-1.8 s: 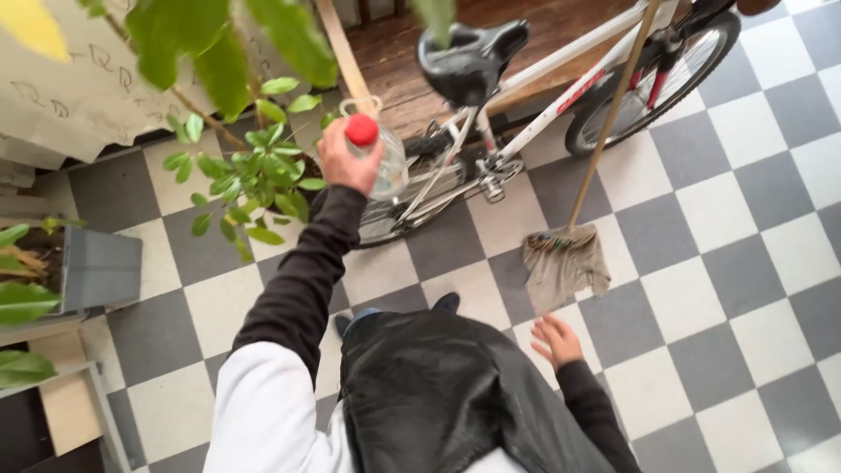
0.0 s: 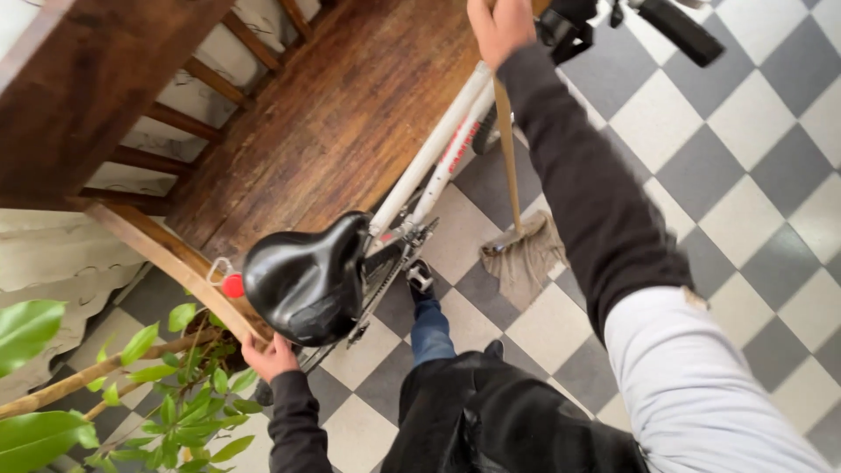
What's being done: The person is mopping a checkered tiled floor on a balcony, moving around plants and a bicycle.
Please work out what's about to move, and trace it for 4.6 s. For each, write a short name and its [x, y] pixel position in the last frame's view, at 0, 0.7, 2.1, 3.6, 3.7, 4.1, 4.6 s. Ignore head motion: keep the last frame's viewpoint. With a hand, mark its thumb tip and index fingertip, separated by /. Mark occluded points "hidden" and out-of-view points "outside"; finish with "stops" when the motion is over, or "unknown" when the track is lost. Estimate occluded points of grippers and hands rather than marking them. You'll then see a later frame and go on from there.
wooden-handled mop with gray rag: [507, 158] [805, 389] outside outside outside outside outside
left hand: [275, 333]/[251, 332] [501, 323]/[499, 313] [612, 423]/[604, 422] outside outside outside outside
right hand: [487, 9]/[494, 9] outside outside outside outside outside outside

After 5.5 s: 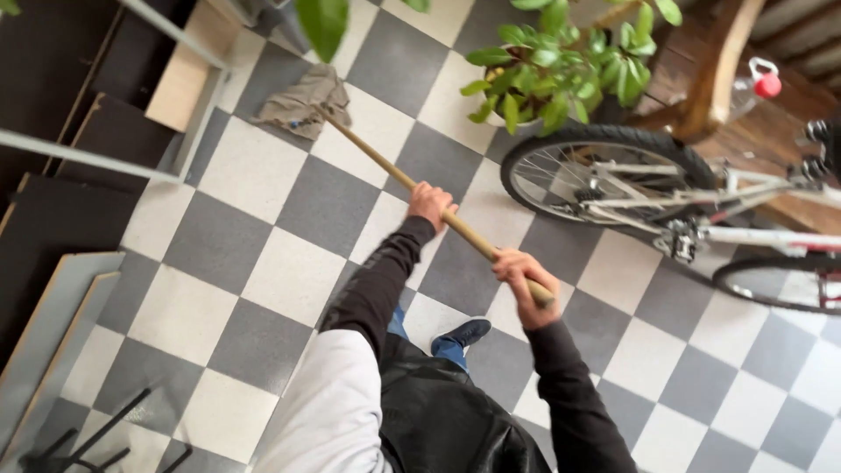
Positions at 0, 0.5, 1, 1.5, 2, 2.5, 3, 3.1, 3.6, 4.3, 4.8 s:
wooden-handled mop with gray rag: [405, 180] [546, 263] [557, 291] [452, 209] [557, 201] [531, 238] [442, 259] [423, 267] [548, 358] [538, 365] [331, 310]
left hand: [459, 207]/[447, 207] [564, 306]/[558, 310] [591, 339]/[589, 342] [485, 234]/[474, 237] [569, 224]/[546, 227] [561, 274]/[543, 272] [478, 277]/[462, 275] [456, 280]/[447, 271] [555, 344]/[555, 343] [587, 356]/[588, 355] [390, 287]/[384, 282]
right hand: [508, 266]/[501, 281] [664, 422]/[648, 430] [718, 453]/[698, 457] [583, 294]/[558, 314] [620, 282]/[588, 313] [663, 403]/[620, 413] [558, 379]/[537, 387] [537, 370]/[523, 376] outside outside [465, 374]/[460, 384]

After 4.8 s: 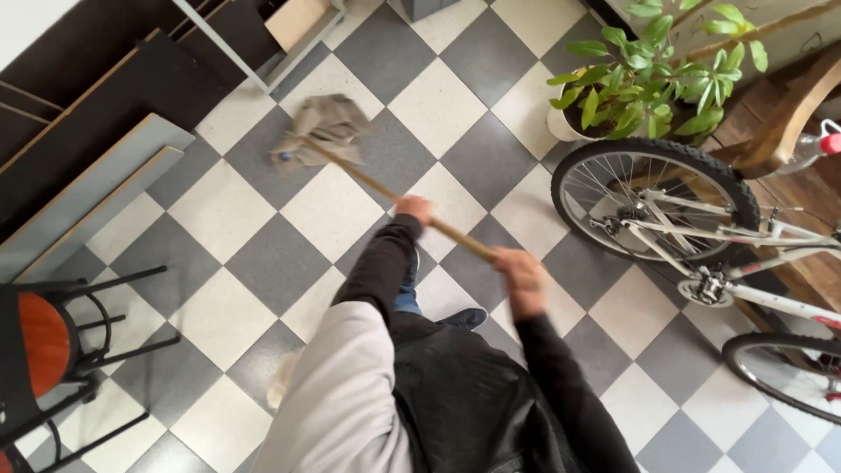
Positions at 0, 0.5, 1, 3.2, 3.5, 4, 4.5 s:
wooden-handled mop with gray rag: [392, 197] [420, 216] [653, 416] outside outside outside outside
left hand: [437, 216]/[432, 211] [446, 245]/[450, 237] [673, 444]/[666, 437] outside outside outside outside
right hand: [514, 256]/[504, 269] [537, 296]/[529, 310] outside outside outside outside outside

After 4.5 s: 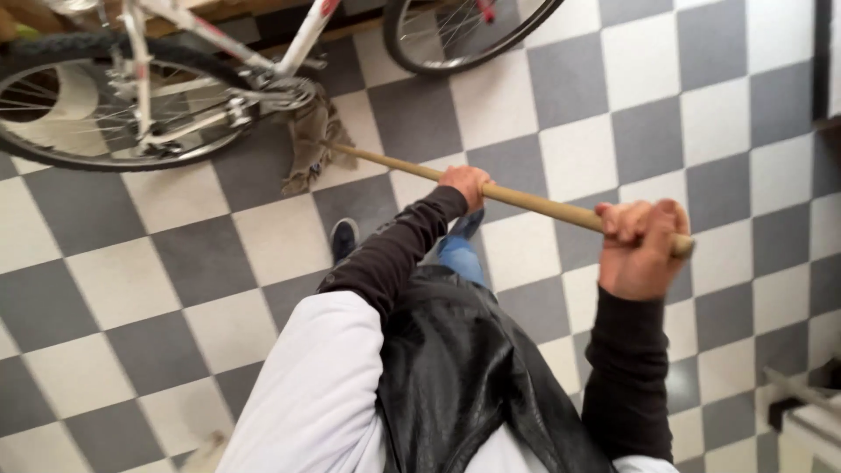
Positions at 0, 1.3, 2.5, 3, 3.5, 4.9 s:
wooden-handled mop with gray rag: [436, 175] [500, 267] [767, 240] [663, 256] [515, 254] outside
left hand: [492, 189]/[487, 193] [557, 239]/[548, 249] [806, 234]/[785, 241] [706, 263]/[696, 260] [529, 242]/[524, 237] outside
right hand: [668, 204]/[643, 235] [815, 275]/[794, 299] outside outside [724, 240]/[698, 260] unknown

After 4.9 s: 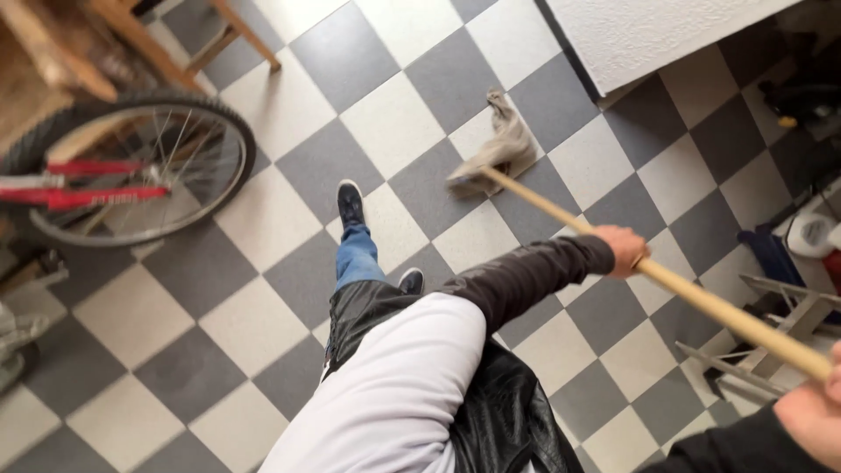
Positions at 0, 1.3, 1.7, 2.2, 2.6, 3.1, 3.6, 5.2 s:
wooden-handled mop with gray rag: [585, 229] [429, 26] [595, 126] [613, 97] outside outside outside outside
left hand: [634, 267]/[627, 268] [467, 87]/[462, 88] [619, 188]/[627, 192] [654, 162]/[644, 165] outside/[564, 0] outside outside outside

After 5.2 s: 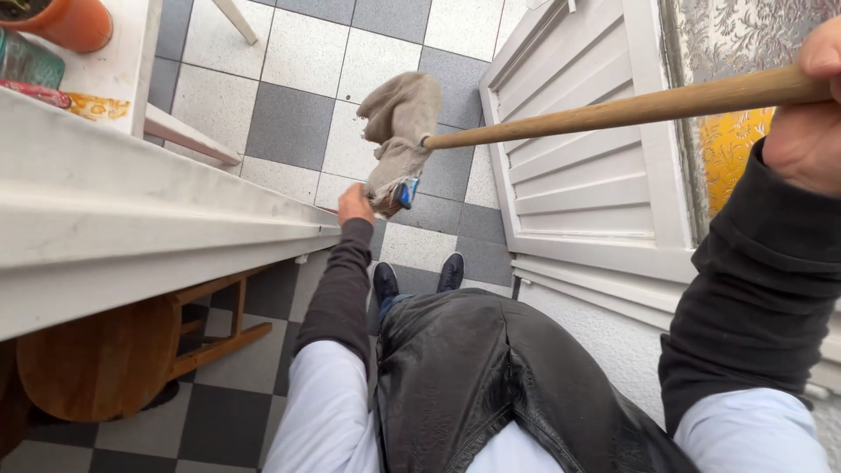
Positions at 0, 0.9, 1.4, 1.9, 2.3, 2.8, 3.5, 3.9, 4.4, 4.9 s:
wooden-handled mop with gray rag: [552, 125] [484, 95] [487, 105] [488, 34] [461, 107] [427, 102] outside outside outside outside
left hand: [365, 196]/[367, 195] [470, 151]/[441, 121] [512, 102]/[509, 98] [544, 27]/[529, 33] [541, 160]/[535, 153] [497, 192]/[497, 190] [425, 3]/outside outside outside outside

